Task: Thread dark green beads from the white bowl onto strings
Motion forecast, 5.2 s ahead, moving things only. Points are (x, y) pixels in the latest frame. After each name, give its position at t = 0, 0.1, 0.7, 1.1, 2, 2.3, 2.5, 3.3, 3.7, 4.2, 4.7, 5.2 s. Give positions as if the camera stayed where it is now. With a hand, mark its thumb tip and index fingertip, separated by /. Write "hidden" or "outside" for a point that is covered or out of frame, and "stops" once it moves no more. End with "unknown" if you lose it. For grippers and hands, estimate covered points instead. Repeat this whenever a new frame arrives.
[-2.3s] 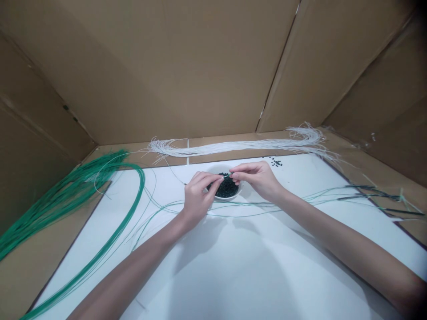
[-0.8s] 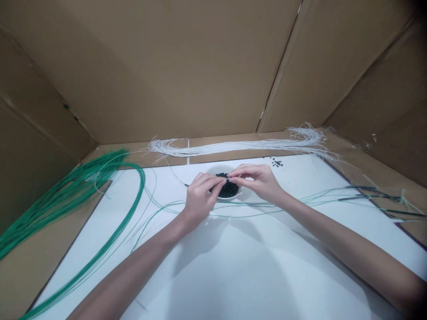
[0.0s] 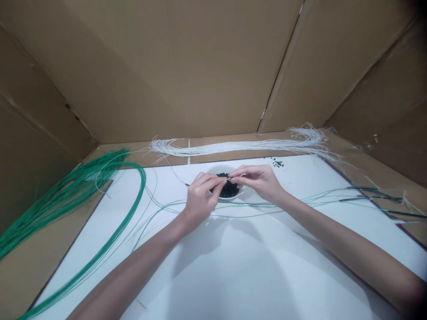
right hand: (234, 182)/(229, 178) (234, 182)/(229, 179) (233, 182)/(229, 178) (233, 183)/(231, 179) (233, 182)/(231, 183) (233, 183)/(232, 181) (234, 182)/(233, 182) (236, 185)/(235, 188) (235, 184)/(231, 183) (240, 178)/(237, 180) (234, 182)/(230, 184) (235, 179)/(232, 183)

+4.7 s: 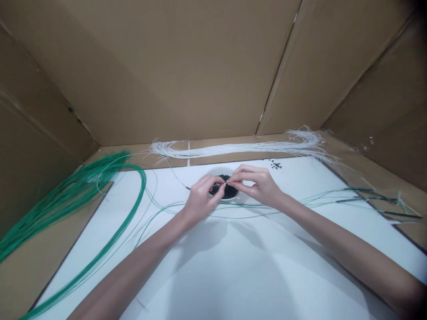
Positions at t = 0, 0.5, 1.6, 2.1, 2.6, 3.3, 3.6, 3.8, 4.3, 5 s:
white string with green beads: (187, 188) (185, 187) (179, 185) (180, 185) (181, 183) stops
dark green bead: hidden hidden hidden (226, 181) (225, 180) (226, 181) (226, 181) (226, 181) (226, 181) (236, 178)
left hand: (223, 187)/(225, 186) (221, 186)/(222, 185) (212, 184)/(213, 183) (213, 186)/(216, 184) (213, 187)/(216, 185) (214, 188)/(218, 186) (214, 188)/(218, 186) (214, 188)/(218, 186) (214, 189)/(218, 186) (217, 185)/(222, 183)
right hand: (233, 183)/(228, 185) (233, 181)/(231, 184) (228, 183)/(222, 186) (229, 184)/(229, 181) (230, 183)/(227, 179) (229, 183)/(227, 179) (230, 184)/(228, 180) (230, 184)/(227, 180) (230, 184)/(227, 180) (238, 180)/(235, 174)

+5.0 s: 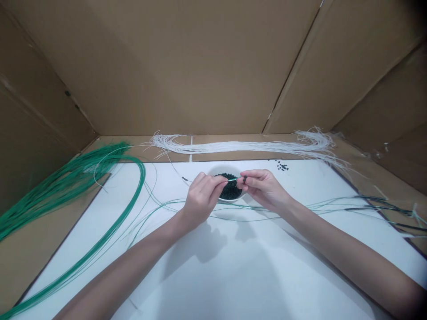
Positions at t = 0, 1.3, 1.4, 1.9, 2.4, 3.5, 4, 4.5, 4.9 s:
dark green bead: (244, 179) (240, 179) (240, 179) (239, 179) (239, 179) (239, 179) (237, 180) (235, 183) (235, 182)
right hand: (246, 181)/(242, 174) (243, 182)/(243, 175) (243, 182)/(242, 175) (241, 182)/(241, 175) (241, 182)/(241, 176) (241, 182)/(241, 176) (241, 184)/(238, 179) (240, 187)/(236, 182) (240, 187)/(235, 184)

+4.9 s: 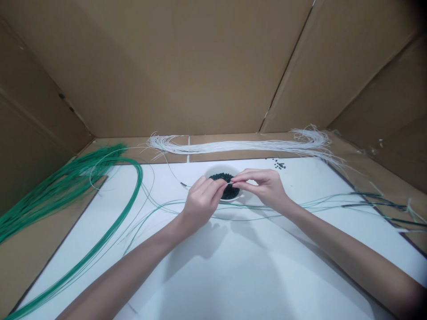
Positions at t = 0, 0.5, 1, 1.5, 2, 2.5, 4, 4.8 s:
left hand: (223, 188)/(226, 187) (223, 188)/(226, 187) (222, 188)/(226, 187) (222, 189)/(226, 188) (222, 189)/(226, 187) (223, 189)/(226, 188) (216, 184)/(218, 180) (221, 187)/(223, 185)
right hand: (236, 187)/(232, 184) (235, 187)/(231, 184) (235, 187)/(232, 183) (235, 187)/(232, 183) (236, 187)/(232, 183) (236, 187)/(234, 185) (237, 178)/(233, 174) (237, 180)/(233, 176)

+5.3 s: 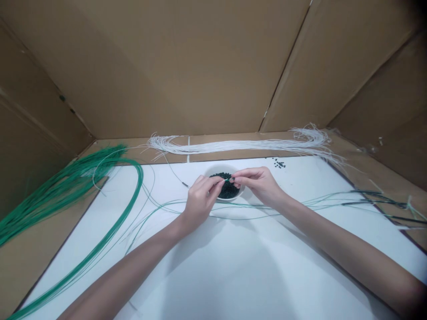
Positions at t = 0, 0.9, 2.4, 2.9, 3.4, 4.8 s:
white string with green beads: (185, 184) (184, 183) (185, 184) (186, 185) (187, 185) (184, 164)
left hand: (221, 186)/(224, 184) (223, 187)/(227, 186) (225, 189)/(227, 183) (226, 190)/(227, 185) (220, 187)/(221, 184) (178, 167)/(184, 166)
right hand: (236, 181)/(232, 177) (235, 181)/(231, 182) (234, 184)/(229, 183) (234, 187)/(230, 188) (239, 180)/(234, 184) (248, 165)/(243, 168)

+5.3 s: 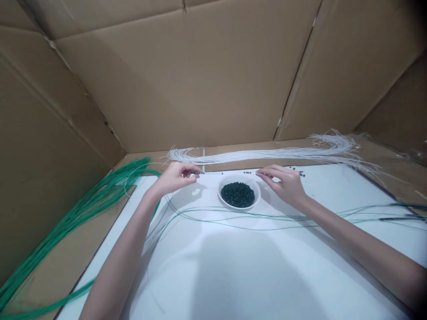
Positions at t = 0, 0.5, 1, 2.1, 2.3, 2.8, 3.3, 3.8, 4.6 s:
white string with green beads: (202, 172) (201, 171) (201, 171) (213, 192) (203, 198) (193, 198) (189, 193) (190, 193) (193, 192)
left hand: (195, 177)/(201, 175) (196, 175)/(201, 173) (197, 172)/(201, 161) (225, 197)/(227, 185) (235, 189)/(237, 184) (228, 183)/(230, 184) (228, 192)/(231, 189) (231, 194)/(232, 192) (232, 195)/(234, 193)
right hand: (262, 175)/(258, 177) (261, 174)/(258, 177) (263, 174)/(258, 176) (251, 180)/(248, 183) (246, 179)/(242, 181) (237, 199)/(232, 199) (241, 192)/(236, 191) (242, 191)/(239, 187) (243, 193)/(242, 190)

